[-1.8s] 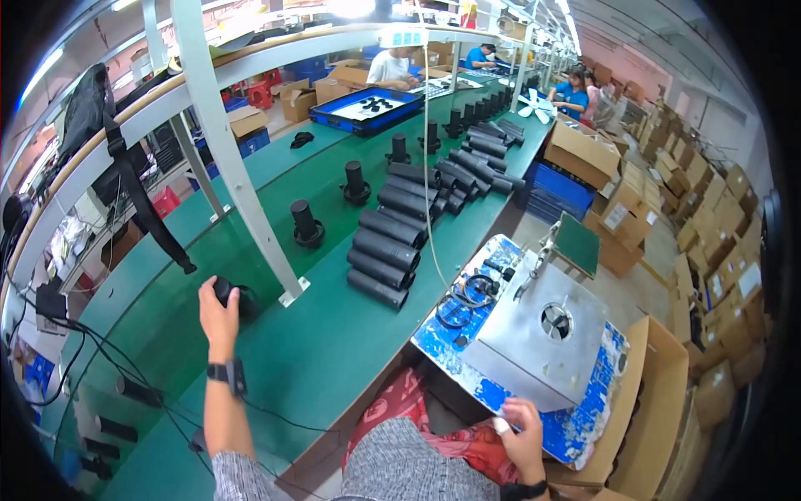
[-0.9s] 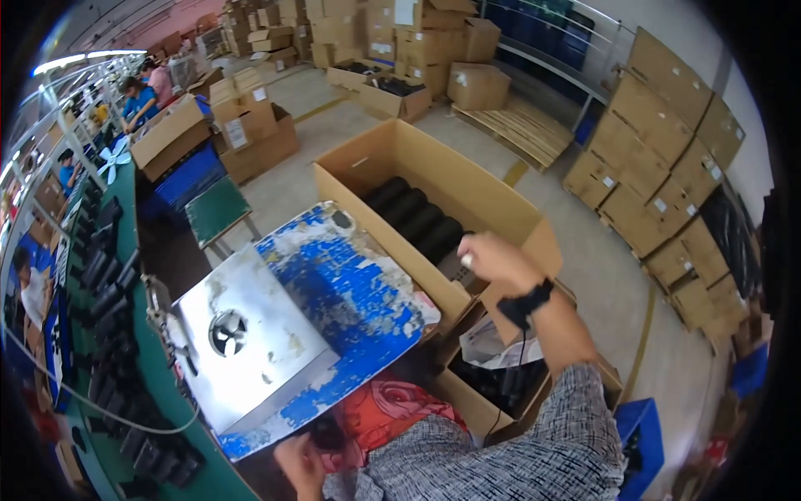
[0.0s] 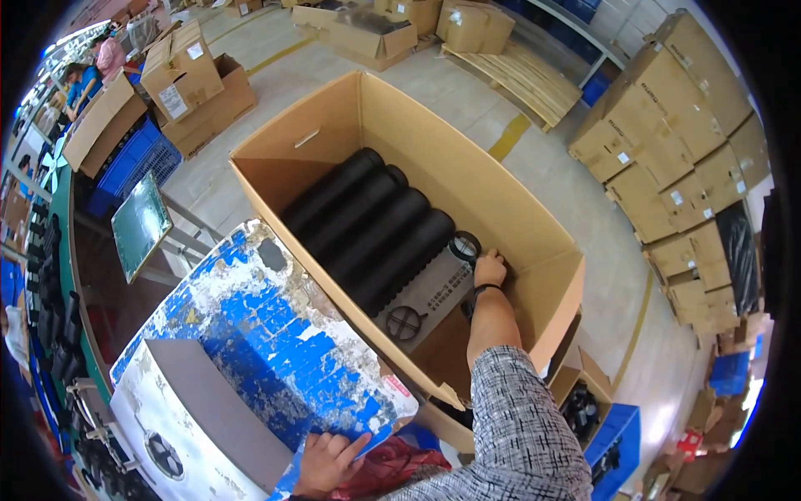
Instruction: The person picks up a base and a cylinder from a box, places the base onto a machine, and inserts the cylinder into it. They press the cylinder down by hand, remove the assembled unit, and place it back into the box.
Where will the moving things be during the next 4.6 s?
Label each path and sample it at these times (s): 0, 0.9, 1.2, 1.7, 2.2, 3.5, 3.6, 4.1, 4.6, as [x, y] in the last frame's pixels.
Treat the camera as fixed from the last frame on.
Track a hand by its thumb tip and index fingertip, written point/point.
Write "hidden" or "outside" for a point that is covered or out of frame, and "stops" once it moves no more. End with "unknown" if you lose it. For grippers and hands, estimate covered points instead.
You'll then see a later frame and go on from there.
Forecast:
black spoked ring base: [498, 267] [420, 300] [403, 305] [363, 315] [298, 330] [287, 485] outside outside outside
black spoked ring base: [466, 245] [418, 274] [402, 283] [363, 302] [299, 332] [298, 411] stops
black spoked ring base: [403, 323] [403, 323] [384, 328] [345, 338] [295, 348] [271, 413] stops
left hand: [360, 457]/[369, 438] [350, 458]/[357, 439] [363, 449]/[368, 428] [371, 442]/[373, 418] [366, 456]/[365, 442] outside outside outside outside
right hand: [480, 261]/[482, 259] [419, 288]/[411, 282] [399, 321]/[401, 310] [408, 283]/[406, 274] [299, 325]/[289, 304] [289, 482]/[280, 472] outside outside outside/[217, 495]

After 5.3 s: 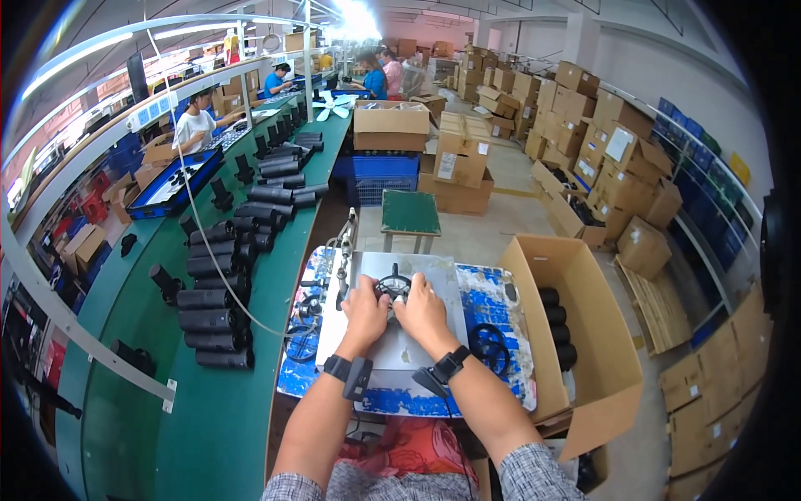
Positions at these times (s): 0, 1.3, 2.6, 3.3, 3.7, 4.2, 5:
black plastic cylinder: [128, 500] [128, 500] [128, 500] [128, 500] [144, 429] [422, 279] [398, 283]
left hand: [386, 297]/[375, 283] [299, 273]/[309, 283] [403, 325]/[400, 311] [116, 481]/[97, 471] [151, 424]/[124, 403] [366, 381]/[354, 352] [353, 389]/[358, 359]
right hand: [397, 300]/[416, 281] [397, 325]/[409, 280] [403, 288]/[405, 283] [433, 355]/[433, 341] [395, 412]/[387, 387] [400, 292]/[415, 266] [392, 301]/[406, 270]

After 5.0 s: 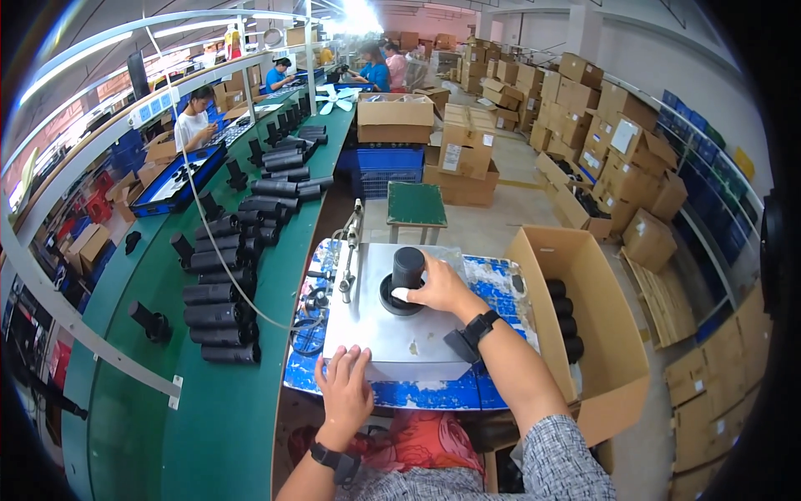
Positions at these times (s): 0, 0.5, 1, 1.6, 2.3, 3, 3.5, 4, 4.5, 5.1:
black spoked ring base: [402, 296] [402, 296] [401, 294] [283, 428] [132, 396] [155, 389] stops
black spoked ring base: [499, 347] [499, 347] [499, 347] [499, 347] [499, 347] [501, 346] [486, 380] [401, 415] [400, 373] [402, 285]
black plastic cylinder: [407, 274] [402, 272] [406, 273] [263, 438] [118, 390] [142, 382] stops
left hand: [361, 383]/[366, 353] [298, 270]/[299, 265] [308, 271]/[306, 262] [306, 442]/[267, 423] [117, 381]/[103, 378] [311, 433]/[302, 422] [419, 422]/[421, 394] [398, 413]/[393, 397] [390, 377]/[379, 361] [394, 288]/[383, 273]
right hand: [400, 293]/[414, 262] [393, 294]/[404, 266] [398, 293]/[409, 266] [323, 452]/[301, 420] [489, 390]/[493, 379] [508, 337]/[509, 327] [478, 394]/[488, 369] [414, 409]/[408, 386] [408, 375]/[421, 342] [411, 290]/[424, 271]

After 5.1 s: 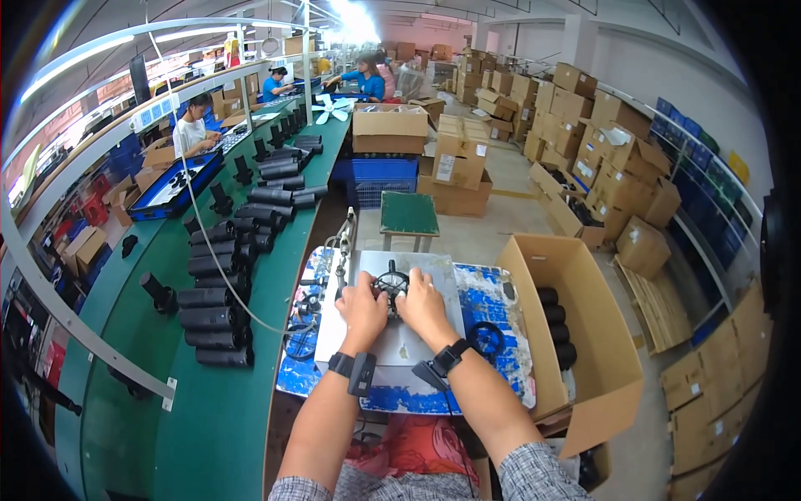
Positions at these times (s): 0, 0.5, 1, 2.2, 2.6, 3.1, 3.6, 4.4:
black plastic cylinder: outside outside outside outside outside outside outside [121, 475]
left hand: [385, 295]/[373, 280] [370, 299]/[366, 294] [298, 274]/[307, 281] [384, 337]/[386, 319] [397, 320]/[391, 306] [399, 320]/[394, 311] [408, 318]/[407, 305] [111, 473]/[92, 458]
right hand: [401, 297]/[413, 278] [403, 308]/[408, 279] [395, 321]/[408, 284] [603, 224]/[591, 184] [404, 294]/[412, 283] [407, 295]/[404, 286] [412, 290]/[412, 281] [443, 360]/[446, 355]

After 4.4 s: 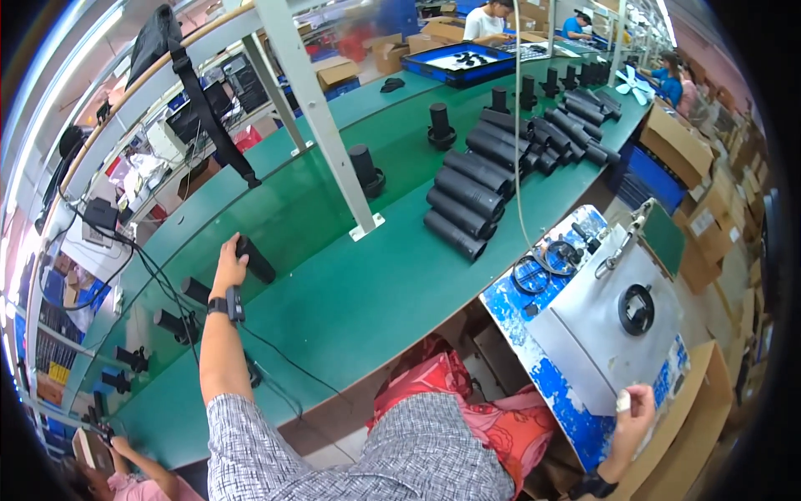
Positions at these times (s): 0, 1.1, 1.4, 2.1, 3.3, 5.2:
black spoked ring base: [636, 309] [636, 309] [636, 309] [636, 309] [636, 309] [352, 216]
black plastic cylinder: [255, 259] [671, 300] [654, 294] [656, 299] [655, 296] [343, 198]
left hand: [245, 252]/[236, 231] [551, 360]/[580, 332] [550, 362]/[579, 332] [550, 340]/[572, 321] [576, 233]/[575, 228] [338, 193]/[324, 177]
right hand: [621, 395]/[626, 393] [655, 298]/[676, 289] [633, 300]/[660, 294] [638, 311]/[659, 290] [635, 304]/[657, 292] [621, 442]/[639, 430]

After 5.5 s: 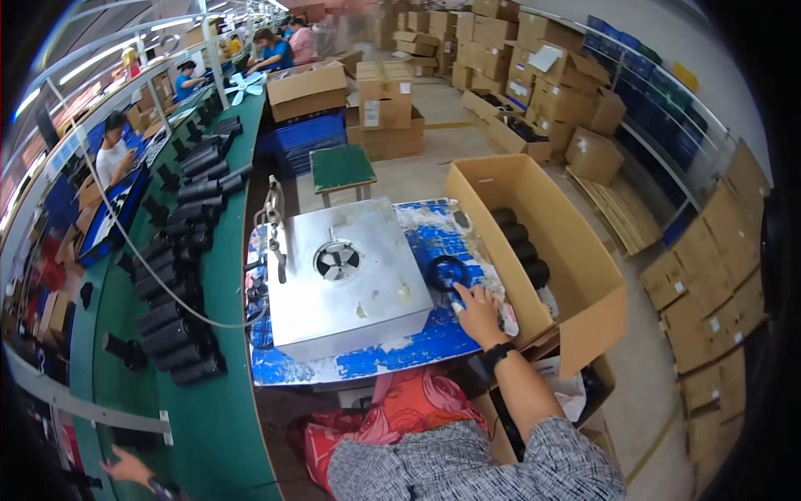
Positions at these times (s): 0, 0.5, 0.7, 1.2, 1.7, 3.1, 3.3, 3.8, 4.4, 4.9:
black spoked ring base: [448, 273] [445, 276] [416, 357] [351, 341] [332, 262] [336, 258] [341, 259] [345, 257] [346, 257] [358, 246]
left hand: [109, 445]/[98, 456] [362, 430]/[354, 404] [404, 368]/[397, 333] [348, 345]/[342, 335] [326, 267]/[306, 253] [240, 270]/[240, 274] [243, 262]/[253, 270] [244, 254]/[237, 242] [355, 274]/[349, 267] [359, 271]/[353, 258]
right hand: [466, 306]/[462, 285] [477, 285]/[473, 279] [437, 346]/[431, 337] [375, 338]/[364, 315] [340, 264]/[345, 231] [338, 282]/[346, 240] [348, 282]/[354, 240] [351, 275]/[354, 234] [356, 246]/[350, 237] [361, 240]/[360, 223]

